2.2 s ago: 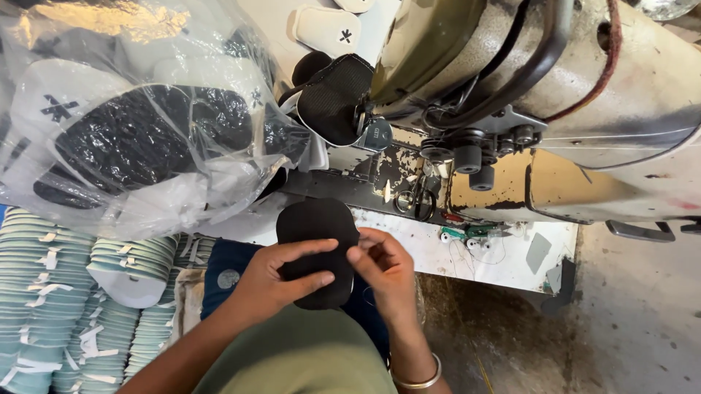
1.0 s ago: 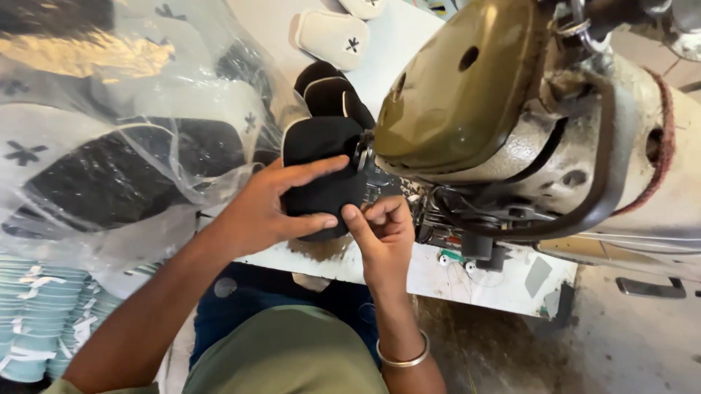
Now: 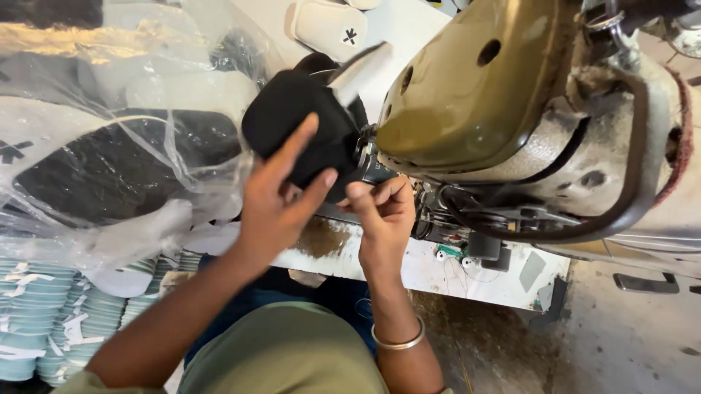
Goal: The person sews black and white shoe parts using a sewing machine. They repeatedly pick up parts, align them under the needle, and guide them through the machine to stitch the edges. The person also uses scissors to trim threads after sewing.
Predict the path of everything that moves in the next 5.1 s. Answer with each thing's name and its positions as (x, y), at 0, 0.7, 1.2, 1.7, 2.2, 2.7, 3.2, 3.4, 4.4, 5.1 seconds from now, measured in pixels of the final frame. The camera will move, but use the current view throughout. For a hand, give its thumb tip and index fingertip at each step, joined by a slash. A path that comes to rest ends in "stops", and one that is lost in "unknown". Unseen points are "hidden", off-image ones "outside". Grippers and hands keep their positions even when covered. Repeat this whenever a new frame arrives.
black and white shoe tongue piece: (301, 131) (314, 178) (324, 155) (352, 125) (328, 133) stops
black and white shoe tongue piece: hidden hidden hidden hidden (290, 188) (308, 227) (299, 258) (311, 270) (334, 167) (330, 128)
left hand: (338, 184)/(321, 120) (317, 218)/(309, 189) (338, 203)/(330, 166) (352, 156)/(354, 125) (284, 249)/(291, 226) (300, 252)/(313, 234) (308, 289)/(315, 255) (317, 302)/(328, 264) (346, 223)/(353, 149) (327, 189)/(353, 114)
right hand: (362, 183)/(383, 198) (365, 187)/(384, 202) (365, 198)/(387, 206) (569, 259)/(600, 278) (302, 206)/(336, 191) (335, 263)/(347, 241) (334, 287)/(335, 259) (344, 277)/(346, 253) (359, 205)/(376, 191) (352, 187)/(375, 196)

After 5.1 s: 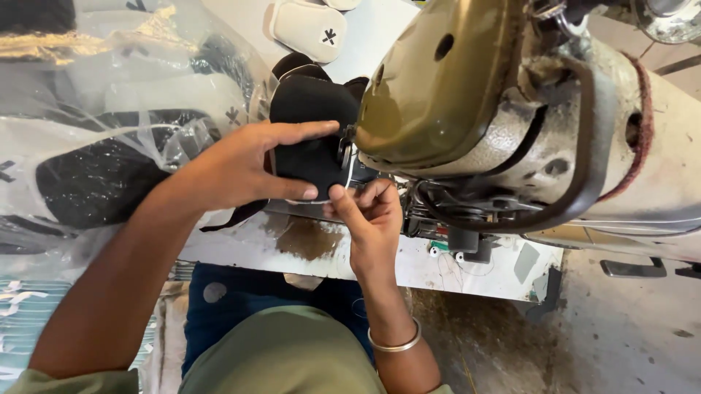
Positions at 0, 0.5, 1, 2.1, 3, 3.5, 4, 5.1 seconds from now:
black and white shoe tongue piece: (313, 137) (286, 137) (294, 143) (305, 155) (308, 113) stops
black and white shoe tongue piece: hidden hidden hidden hidden (237, 211) (248, 210) (297, 240) (304, 247)
left hand: (314, 197)/(336, 121) (326, 198)/(312, 141) (283, 168)/(273, 132) (326, 205)/(320, 172) (286, 265)/(290, 245) (254, 273)/(256, 251) (300, 263)/(306, 231) (322, 285)/(328, 234)
right hand: (341, 192)/(364, 200) (347, 183)/(372, 195) (354, 174)/(375, 193) (346, 188)/(367, 198) (460, 251)/(464, 241) (278, 216)/(293, 196) (334, 276)/(356, 269) (346, 233)/(342, 219)

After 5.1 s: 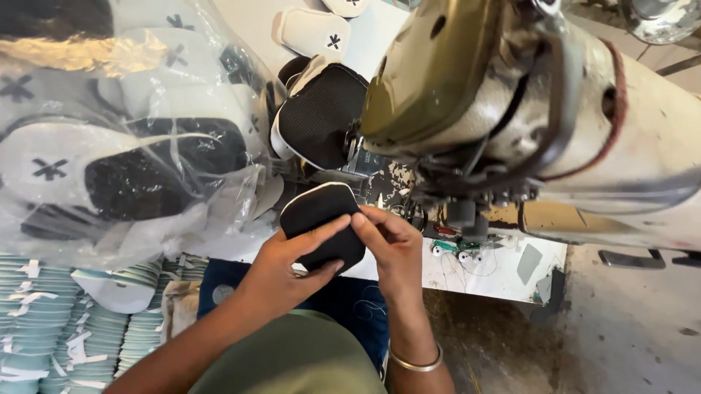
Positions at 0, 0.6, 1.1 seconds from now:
black and white shoe tongue piece: (323, 228) (324, 161) (324, 138)
left hand: (338, 267)/(344, 218) (330, 206)/(342, 146) (322, 188)/(354, 122)
right hand: (359, 221)/(355, 208) (348, 192)/(373, 191) (349, 186)/(372, 195)

